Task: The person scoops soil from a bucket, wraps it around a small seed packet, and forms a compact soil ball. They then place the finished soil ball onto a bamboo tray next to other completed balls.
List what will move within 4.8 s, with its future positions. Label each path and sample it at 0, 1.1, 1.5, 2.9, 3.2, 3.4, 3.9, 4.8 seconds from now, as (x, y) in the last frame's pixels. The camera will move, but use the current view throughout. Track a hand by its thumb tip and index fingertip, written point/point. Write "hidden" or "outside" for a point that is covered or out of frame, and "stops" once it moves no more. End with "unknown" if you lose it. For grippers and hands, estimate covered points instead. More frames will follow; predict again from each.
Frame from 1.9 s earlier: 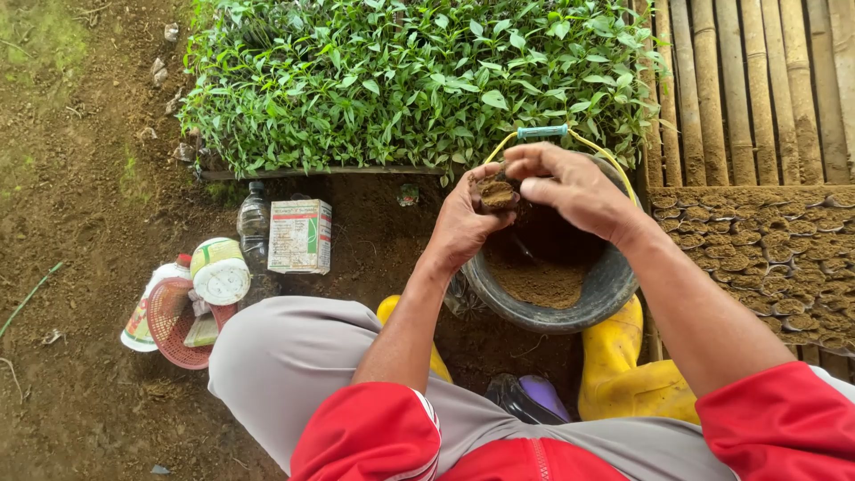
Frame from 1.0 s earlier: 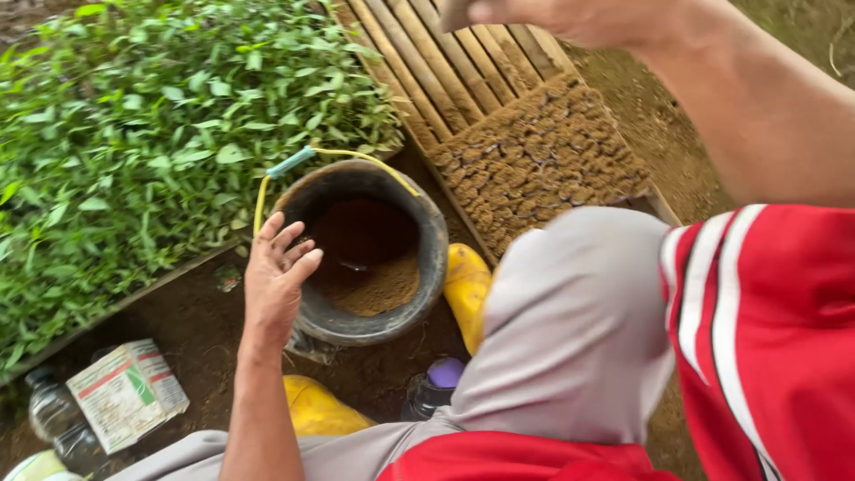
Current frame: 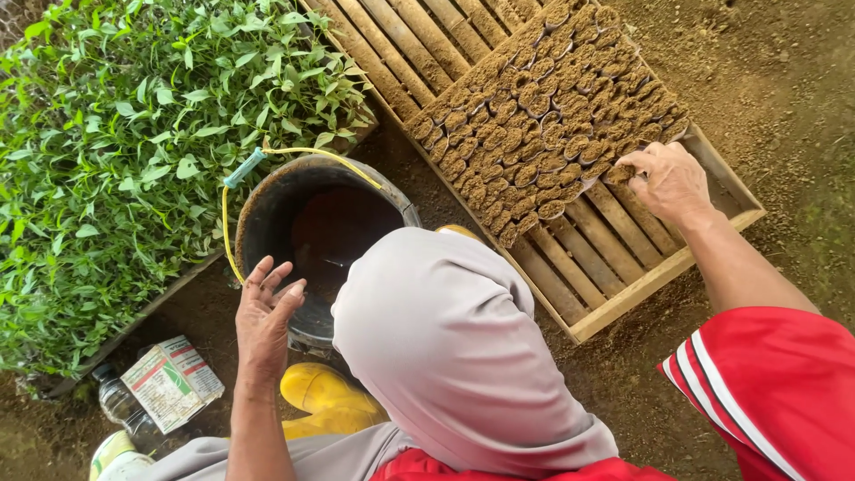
left hand: (298, 295)/(270, 260) (309, 293)/(298, 262) (303, 301)/(294, 256) (315, 265)/(316, 257) (314, 259)/(306, 244) (320, 262)/(315, 250) (306, 255)/(312, 251) (311, 255)/(308, 236)
right hand: (637, 172)/(621, 163) (661, 170)/(662, 155) (471, 76)/(448, 45) (325, 249)/(329, 250) (322, 249)/(327, 248) (322, 249)/(327, 247) (316, 256)/(326, 247) (315, 245)/(326, 236)

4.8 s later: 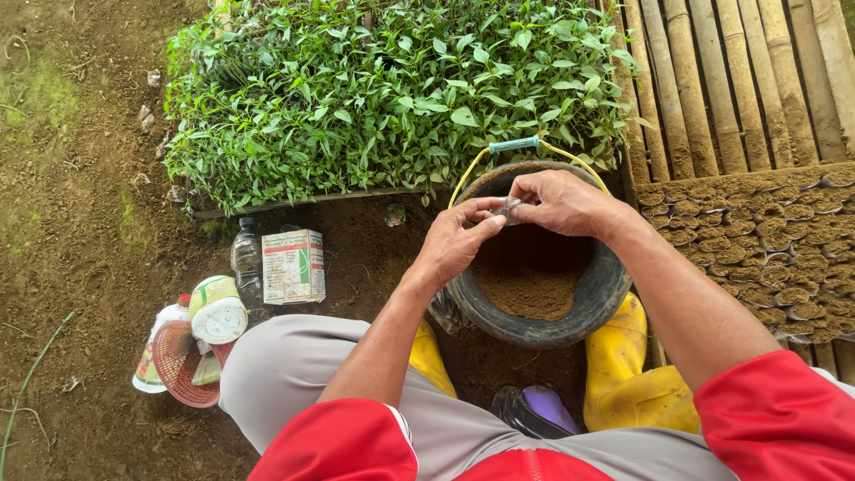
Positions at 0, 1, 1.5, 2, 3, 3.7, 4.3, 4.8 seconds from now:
small plastic seedling bag: (506, 210) (497, 211) (494, 211) (507, 225) hidden hidden (496, 232) (493, 219)
left hand: (503, 224)/(501, 206) (496, 237)/(495, 208) (494, 243)/(498, 213) (500, 258)/(508, 229) (484, 250)/(489, 229) (478, 252)/(477, 230) (517, 251)/(511, 211) (515, 230)/(506, 215)
right hand: (512, 217)/(520, 215) (501, 291)/(516, 269) (505, 258)/(503, 266) (539, 142)/(528, 168) (533, 219)/(526, 216) (517, 246)/(526, 236) (511, 225)/(507, 230) (525, 203)/(498, 216)

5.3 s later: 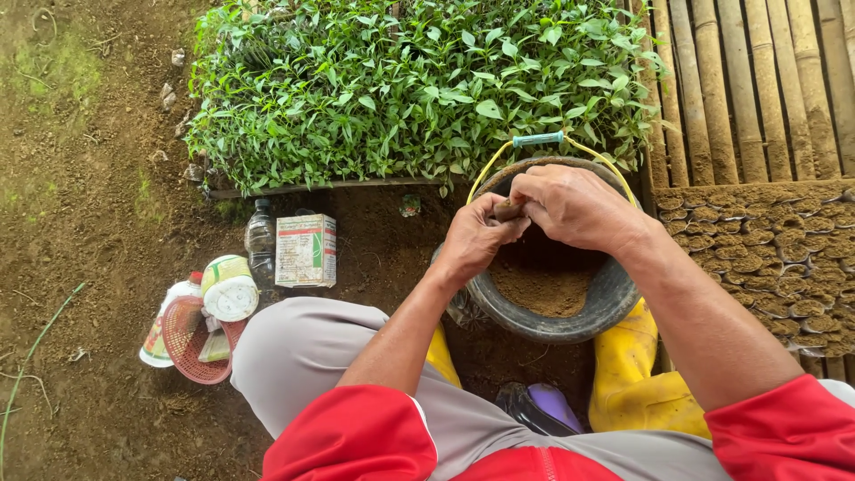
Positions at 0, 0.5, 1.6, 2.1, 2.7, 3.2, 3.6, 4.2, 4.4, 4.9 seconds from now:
small plastic seedling bag: (506, 210) (512, 205) (540, 192) (545, 191) (547, 193) (549, 191) (549, 189) (554, 203) (557, 209) (562, 211)
left hand: (524, 226)/(520, 212) (532, 220)/(526, 189) (561, 210)/(557, 173) (564, 208)/(559, 175) (571, 212)/(567, 172) (566, 211)/(568, 170) (565, 208)/(568, 172) (568, 222)/(571, 185) (574, 229)/(579, 196) (579, 234)/(581, 208)
right hand: (530, 209)/(528, 206) (551, 188)/(541, 198) (580, 166)/(562, 190) (571, 186)/(560, 195) (556, 202)/(551, 207) (558, 251)/(569, 231) (535, 286)/(543, 275) (625, 108)/(615, 139) (636, 62)/(623, 106) (580, 102)/(582, 158)

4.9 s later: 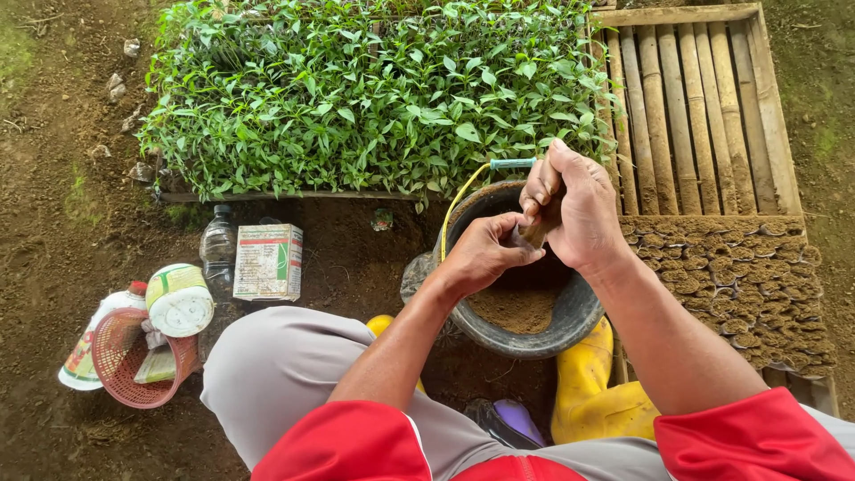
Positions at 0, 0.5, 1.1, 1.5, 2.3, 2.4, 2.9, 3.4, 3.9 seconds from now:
small plastic seedling bag: (525, 237) (534, 235) (535, 224) (524, 203) (521, 210) (520, 210) (527, 205) (518, 204) (516, 207)
left hand: (540, 258)/(542, 234) (543, 262)/(547, 237) (548, 253)/(551, 233) (544, 235)/(548, 206) (536, 239)/(540, 215) (536, 240)/(540, 214) (538, 239)/(545, 213) (532, 232)/(538, 207) (525, 232)/(527, 165)
right hand: (557, 139)/(556, 190) (553, 141)/(560, 196) (549, 143)/(546, 194) (594, 193)/(541, 195) (571, 193)/(531, 205) (569, 194)/(531, 204) (569, 194)/(529, 206) (563, 198)/(528, 204) (531, 225)/(524, 190)

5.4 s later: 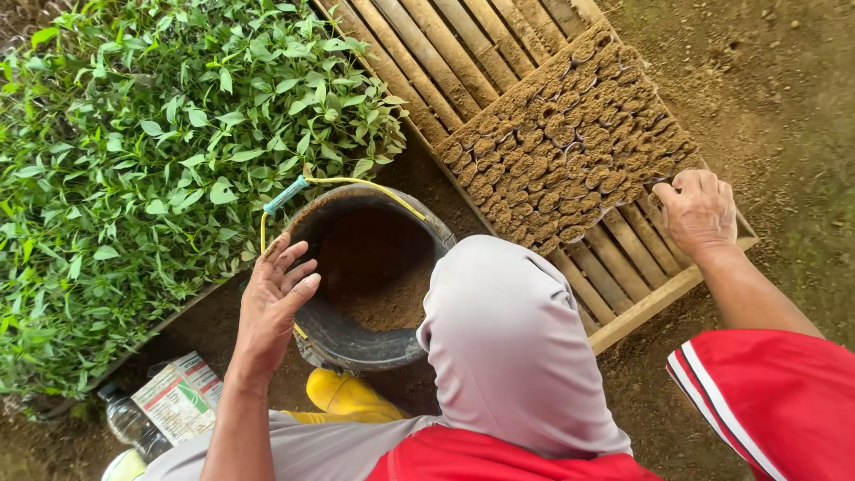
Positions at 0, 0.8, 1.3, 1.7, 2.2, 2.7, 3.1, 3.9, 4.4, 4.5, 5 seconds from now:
small plastic seedling bag: hidden hidden hidden hidden hidden (356, 267) (342, 265) (319, 275) (294, 267) (292, 265) (269, 259)
left hand: (312, 286)/(290, 238) (324, 290)/(308, 255) (323, 295)/(311, 261) (321, 309)/(313, 271) (308, 298)/(299, 267) (329, 289)/(323, 266) (343, 290)/(350, 277) (318, 295)/(303, 276) (283, 278)/(285, 268) (281, 278)/(283, 270) (266, 284)/(263, 281)
right hand: (670, 193)/(667, 192) (673, 213)/(670, 202) (680, 207)/(671, 208) (546, 93)/(532, 78) (394, 262)/(389, 264) (345, 265)/(353, 266) (334, 269)/(348, 268) (313, 257)/(349, 269) (299, 284)/(295, 262) (316, 273)/(308, 270) (275, 236)/(289, 243)

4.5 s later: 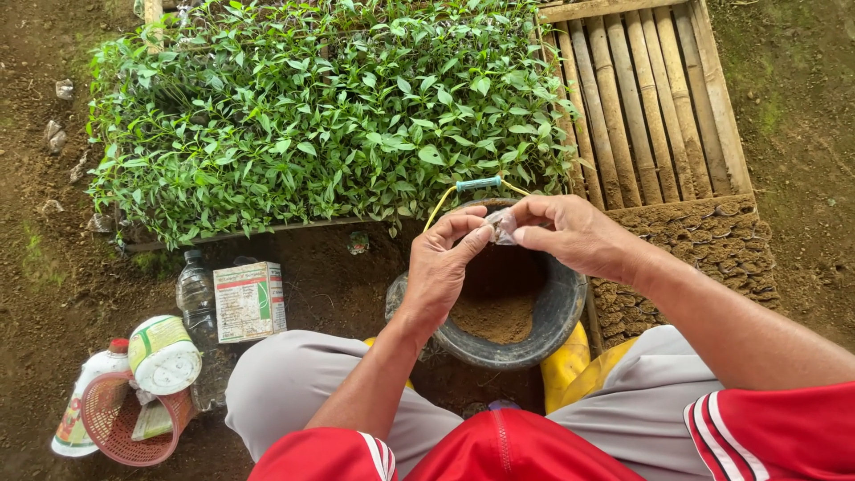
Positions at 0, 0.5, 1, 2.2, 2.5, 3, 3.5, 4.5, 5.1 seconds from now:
small plastic seedling bag: (502, 226) (501, 210) (492, 216) (483, 230) (475, 219) (500, 216) (490, 229) (504, 252) hidden
left hand: (493, 230)/(489, 225) (492, 228)/(491, 224) (499, 235)/(491, 226) (482, 249)/(488, 227) (484, 243)/(481, 218) (501, 241)/(505, 217) (490, 254)/(492, 226) (496, 272)/(508, 252) (498, 278)/(512, 265)
right hand: (521, 241)/(506, 236) (526, 197)/(507, 208) (511, 228)/(507, 228) (502, 235)/(500, 230) (517, 299)/(534, 287) (477, 300)/(493, 290) (483, 286)/(483, 291) (541, 177)/(522, 201) (528, 193)/(520, 223)

